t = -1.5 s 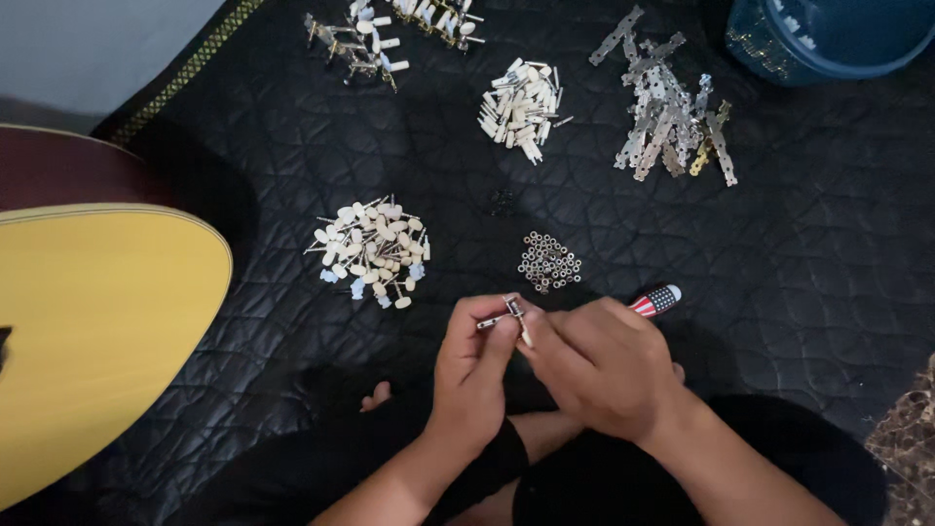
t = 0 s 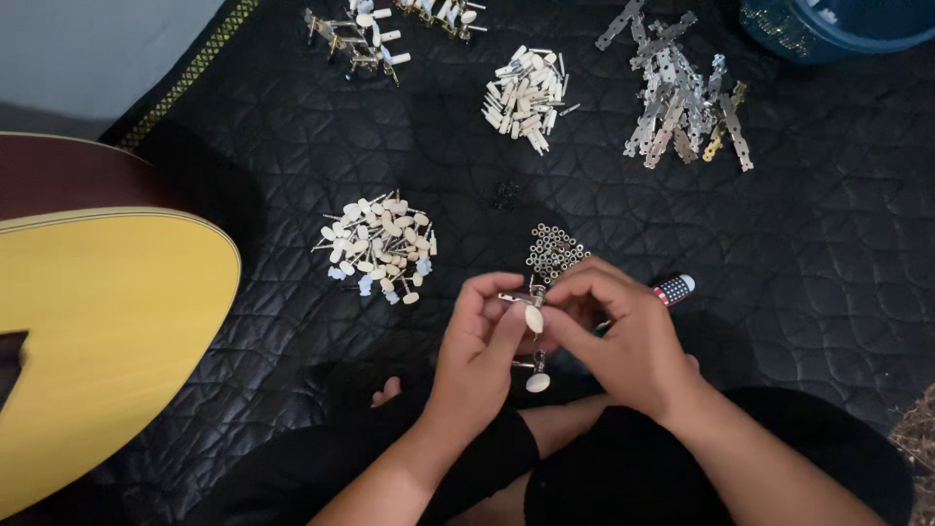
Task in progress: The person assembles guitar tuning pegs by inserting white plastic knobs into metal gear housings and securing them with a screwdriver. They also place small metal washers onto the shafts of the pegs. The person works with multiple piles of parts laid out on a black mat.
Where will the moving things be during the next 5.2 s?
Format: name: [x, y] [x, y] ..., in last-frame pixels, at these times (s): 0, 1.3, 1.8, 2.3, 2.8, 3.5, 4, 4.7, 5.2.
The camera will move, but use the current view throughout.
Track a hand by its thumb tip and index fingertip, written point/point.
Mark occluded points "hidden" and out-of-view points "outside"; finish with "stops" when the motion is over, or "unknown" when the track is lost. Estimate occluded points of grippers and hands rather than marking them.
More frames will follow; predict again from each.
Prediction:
metal tuner plate with white knobs: [535, 330] [488, 320] [468, 302] [474, 277] [463, 274] [459, 269] [456, 262] [454, 294] [471, 302]
stars-and-stripes screwdriver: [665, 295] [620, 286] [554, 336] [552, 345] [546, 337] [546, 331] [547, 325] [568, 345] [552, 360]
left hand: [523, 308]/[522, 284] [475, 305]/[471, 277] [461, 287]/[469, 261] [470, 294]/[474, 265] [452, 291]/[468, 256] [453, 287]/[463, 253] [451, 280]/[462, 249] [449, 270]/[456, 254] [464, 282]/[471, 261]
right hand: [540, 314]/[543, 306] [632, 288]/[637, 295] [555, 356]/[539, 298] [544, 365]/[536, 318] [545, 354]/[530, 301] [543, 345]/[531, 299] [555, 331]/[531, 297] [583, 370]/[553, 332] [537, 356]/[562, 340]

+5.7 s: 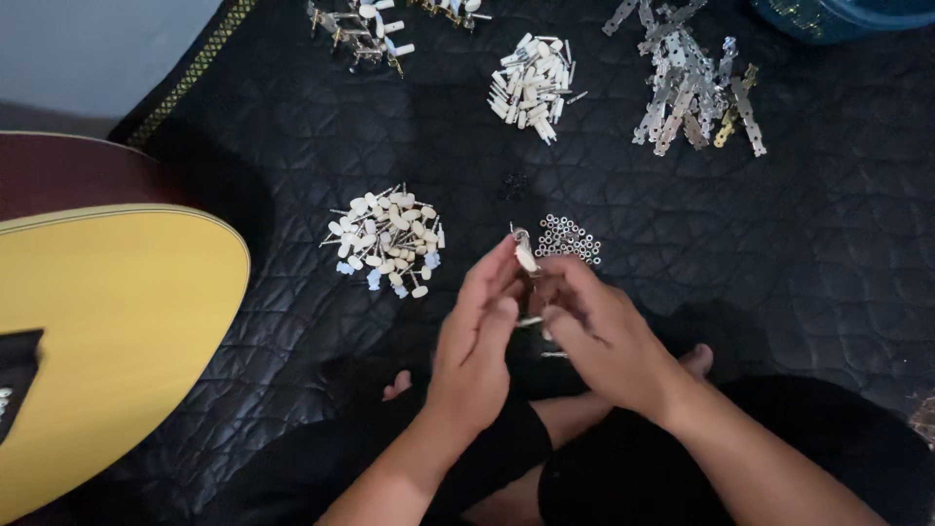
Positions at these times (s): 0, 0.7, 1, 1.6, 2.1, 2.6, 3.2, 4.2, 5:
metal tuner plate with white knobs: [530, 281] [537, 288] [538, 290] [540, 298] [549, 281] [477, 283] [442, 255] [479, 253] [483, 252]
stars-and-stripes screwdriver: [560, 355] [560, 355] [560, 355] [560, 355] [577, 355] [585, 354] [568, 307] [567, 326] [565, 309]
left hand: [509, 296]/[512, 242] [509, 284]/[513, 273] [514, 288]/[515, 281] [502, 296]/[509, 287] [519, 284]/[553, 276] [472, 270]/[491, 257] [437, 252]/[437, 215] [478, 267]/[486, 235] [480, 267]/[490, 240]
right hand: [548, 309]/[525, 277] [547, 311]/[536, 309] [553, 311]/[539, 300] [544, 321]/[548, 294] [531, 316]/[549, 279] [599, 346]/[606, 342] [579, 341]/[563, 296] [567, 362]/[546, 298] [574, 332]/[536, 280]

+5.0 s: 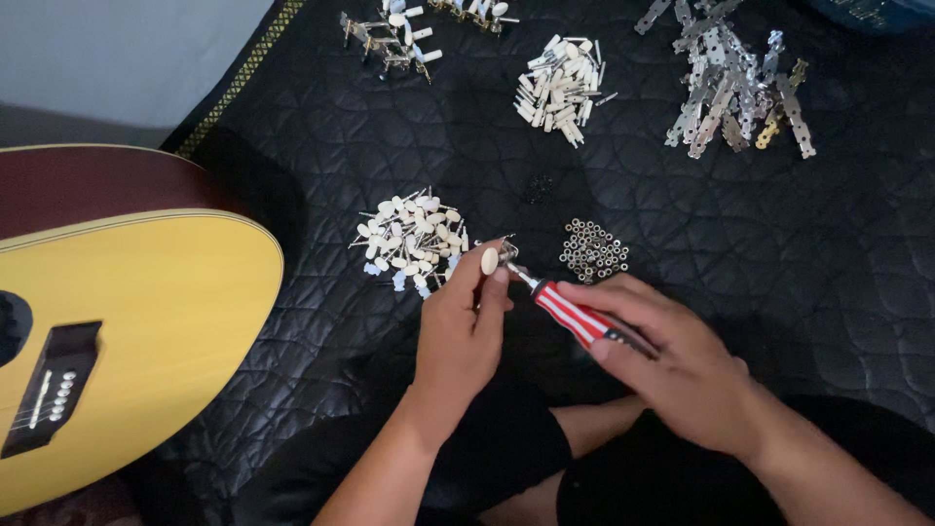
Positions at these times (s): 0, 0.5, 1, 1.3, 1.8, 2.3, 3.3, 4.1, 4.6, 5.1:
metal tuner plate with white knobs: [503, 259] [500, 263] [493, 273] [496, 285] [504, 292] [506, 293] [480, 270] [462, 250] stops
stars-and-stripes screwdriver: [581, 319] [583, 315] [591, 287] [598, 287] [600, 286] [679, 266] [637, 311] [616, 318] [613, 317] [599, 322]
left hand: [498, 274]/[510, 246] [497, 280]/[509, 248] [489, 267]/[503, 242] [495, 268]/[510, 250] [500, 272]/[518, 259] [501, 268]/[522, 255] [473, 260]/[476, 228] [478, 256]/[472, 235] [460, 250]/[469, 240] [469, 249]/[473, 251]
right hand: [592, 343]/[555, 288] [590, 332]/[556, 291] [597, 315]/[598, 270] [601, 317]/[618, 268] [606, 324]/[624, 259] [703, 282]/[745, 239] [651, 317]/[680, 280] [613, 351]/[656, 304] [606, 352]/[654, 311] [585, 361]/[633, 328]

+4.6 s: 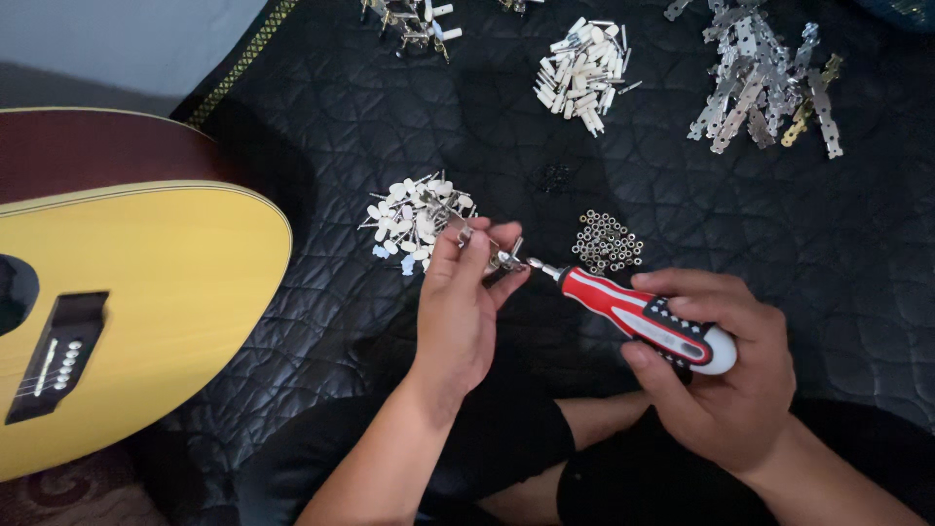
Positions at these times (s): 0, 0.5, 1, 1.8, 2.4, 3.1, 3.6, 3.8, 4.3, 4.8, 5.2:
metal tuner plate with white knobs: [476, 237] [475, 237] [465, 235] [468, 276] [487, 268] [482, 265] [492, 250] [499, 254] [521, 271] stops
stars-and-stripes screwdriver: [636, 313] [619, 317] [616, 306] [605, 316] [594, 291] [599, 293] [632, 262] [630, 264] [648, 260] stops
left hand: [478, 237]/[487, 227] [488, 237]/[491, 239] [492, 244]/[496, 212] [512, 268]/[523, 230] [518, 254]/[532, 221] [516, 257]/[531, 225] [523, 254]/[540, 230] [528, 257]/[545, 235] [555, 276]/[578, 260] stops
right hand: [628, 348]/[683, 309] [604, 356]/[659, 325] [611, 333]/[616, 279] [604, 336]/[596, 279] [587, 310]/[567, 277] [606, 323]/[572, 289] [645, 289]/[678, 241] [647, 293]/[678, 244] [717, 271]/[706, 241] [693, 273]/[709, 241] [701, 278]/[700, 244]

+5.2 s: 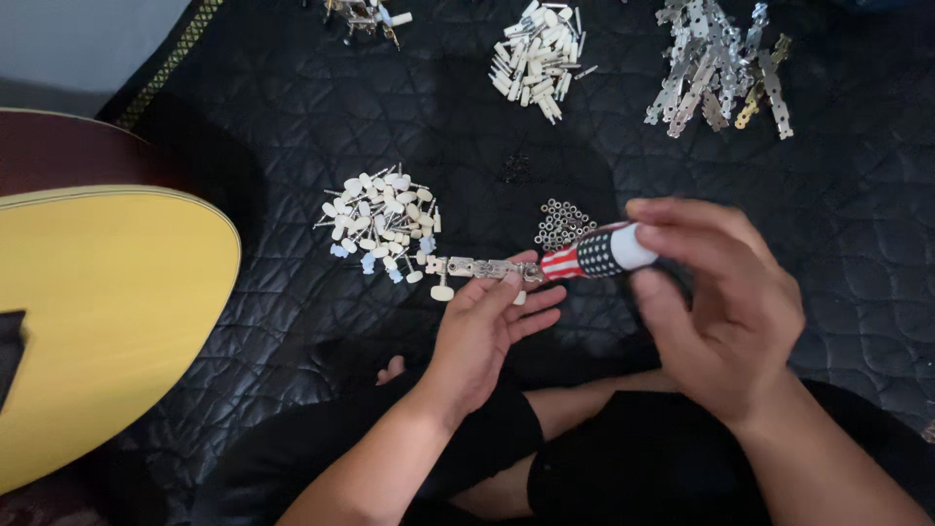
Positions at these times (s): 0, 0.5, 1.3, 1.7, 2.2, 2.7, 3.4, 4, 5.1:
stars-and-stripes screwdriver: [590, 256] [589, 251] [585, 249] [585, 244] [580, 250] [590, 247] [580, 238] [579, 239] [574, 248]
right hand: [647, 270]/[645, 235] [643, 264]/[639, 228] [618, 260]/[641, 226] [639, 248]/[638, 217] [615, 259]/[623, 228] [616, 258]/[637, 220] [621, 244]/[621, 202] [620, 248]/[628, 201] [601, 262]/[615, 218]

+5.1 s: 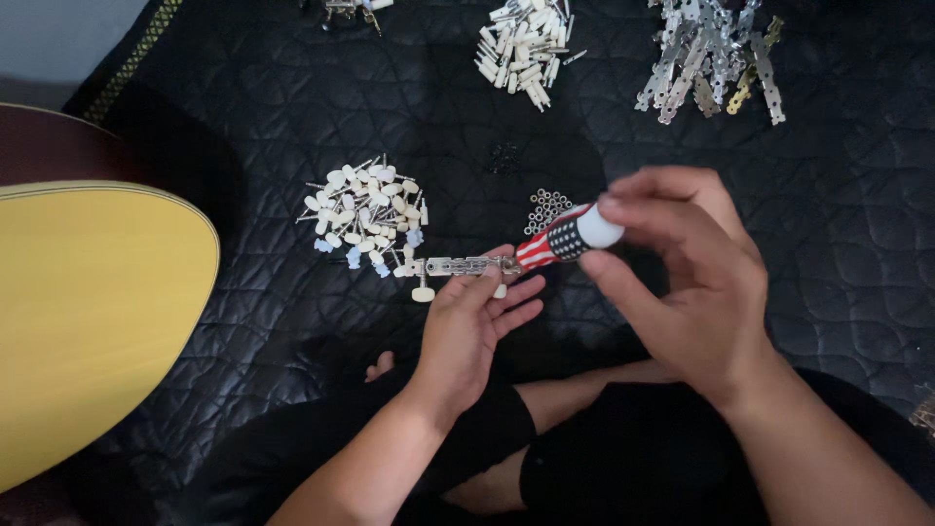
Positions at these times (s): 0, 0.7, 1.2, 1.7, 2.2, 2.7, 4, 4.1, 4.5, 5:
metal tuner plate with white knobs: [463, 266] [465, 267] [475, 268] [479, 256] [476, 253] [473, 250] stops
stars-and-stripes screwdriver: [562, 240] [561, 233] [565, 238] [566, 263] [556, 281] [559, 266] [563, 242] [564, 243] stops
left hand: [493, 265]/[512, 248] [493, 267]/[512, 250] [505, 270]/[522, 257] [504, 261]/[512, 249] [497, 259]/[504, 240] [497, 255]/[505, 236] [506, 256]/[510, 239] stops
right hand: [591, 255]/[605, 208] [588, 244]/[592, 189] [588, 251]/[581, 203] [579, 280]/[563, 232] [557, 307]/[563, 268] [552, 271]/[553, 253] [558, 260]/[545, 229] [562, 257]/[555, 217] [570, 261]/[569, 225] [581, 268]/[568, 228]

